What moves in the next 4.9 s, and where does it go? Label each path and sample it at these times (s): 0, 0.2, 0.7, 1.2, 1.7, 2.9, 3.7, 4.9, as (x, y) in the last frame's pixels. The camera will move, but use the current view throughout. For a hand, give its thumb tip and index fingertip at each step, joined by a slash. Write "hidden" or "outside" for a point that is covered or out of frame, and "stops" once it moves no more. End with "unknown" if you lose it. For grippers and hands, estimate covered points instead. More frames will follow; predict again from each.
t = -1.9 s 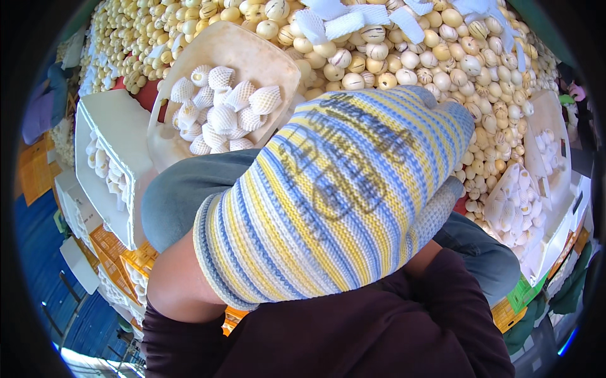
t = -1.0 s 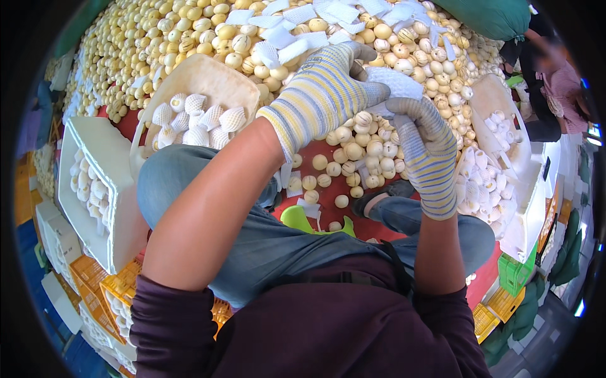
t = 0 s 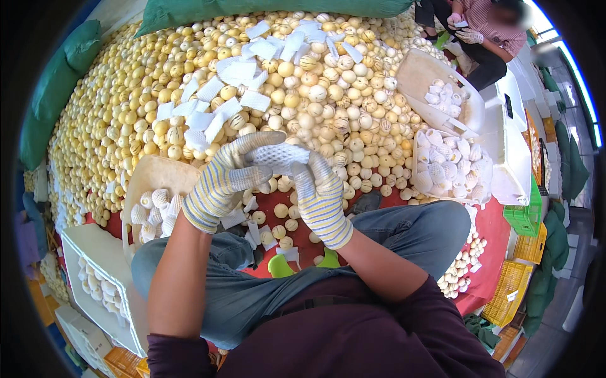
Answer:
white foam net sleeve: (278, 157) (280, 169) (289, 181) (293, 181) (291, 183) (281, 155) (310, 145) (466, 158)
round pale yellow melon: hidden hidden hidden hidden hidden (294, 145) (310, 163) (466, 158)
left hand: (272, 178)/(282, 139) (277, 181)/(286, 158) (287, 186)/(293, 179) (290, 190)/(297, 179) (290, 196)/(298, 181) (292, 144)/(290, 128) (309, 188)/(314, 126) (288, 174)/(282, 154)
right hand: (295, 168)/(295, 153) (290, 184)/(289, 174) (331, 142)/(338, 131) (345, 162)/(352, 154) (390, 179)/(394, 181) (284, 167)/(296, 133) (325, 164)/(318, 129) (462, 168)/(472, 157)

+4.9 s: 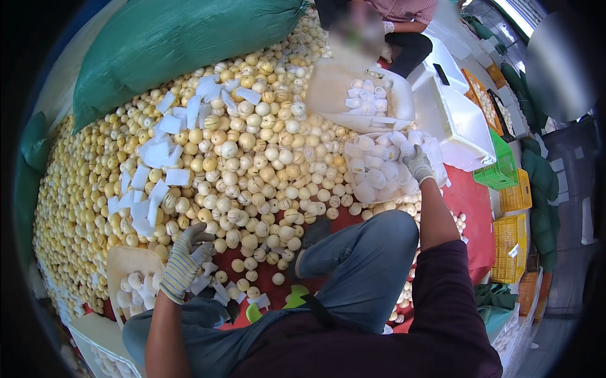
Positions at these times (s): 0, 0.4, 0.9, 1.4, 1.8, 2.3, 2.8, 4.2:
white foam net sleeve: hidden hidden hidden hidden hidden (179, 266) (188, 231) (205, 233)
left hand: (210, 245)/(205, 225) (207, 240)/(203, 220) (170, 237)/(166, 215) (153, 247)/(150, 229) (165, 242)/(155, 220) (195, 235)/(185, 211) (190, 229)/(180, 211) (211, 251)/(216, 236)
right hand: (405, 161)/(414, 145) (397, 162)/(398, 149) (278, 263)/(273, 257) (243, 291)/(239, 285) (210, 255)/(200, 241) (203, 239)/(195, 214) (202, 242)/(191, 221) (266, 170)/(272, 171)

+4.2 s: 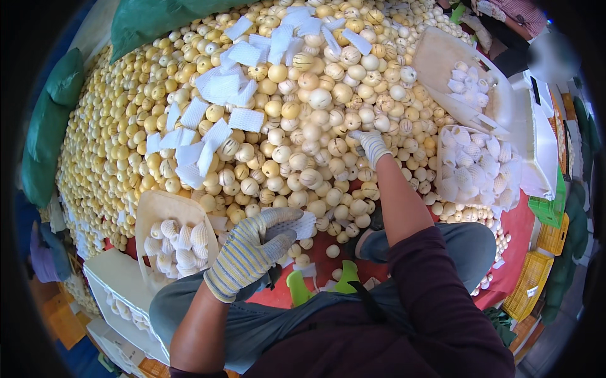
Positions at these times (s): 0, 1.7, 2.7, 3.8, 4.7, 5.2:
white foam net sleeve: (295, 226) (306, 215) (303, 186) (157, 219) stops
pale yellow melon with purple stripes: (352, 141) (283, 197) (280, 185) (157, 218) stops
white foam net sleeve: hidden hidden hidden hidden (293, 196) (300, 206)
left hand: (290, 240)/(297, 217) (210, 304)/(256, 224) (273, 233)/(252, 191) (207, 213)/(193, 186) (281, 204)/(268, 170) (288, 236)/(288, 195)
right hand: (350, 131)/(355, 133) (317, 282)/(267, 228) (283, 253)/(271, 220) (269, 247)/(259, 234) (297, 214)/(297, 177) (329, 194)/(301, 180)

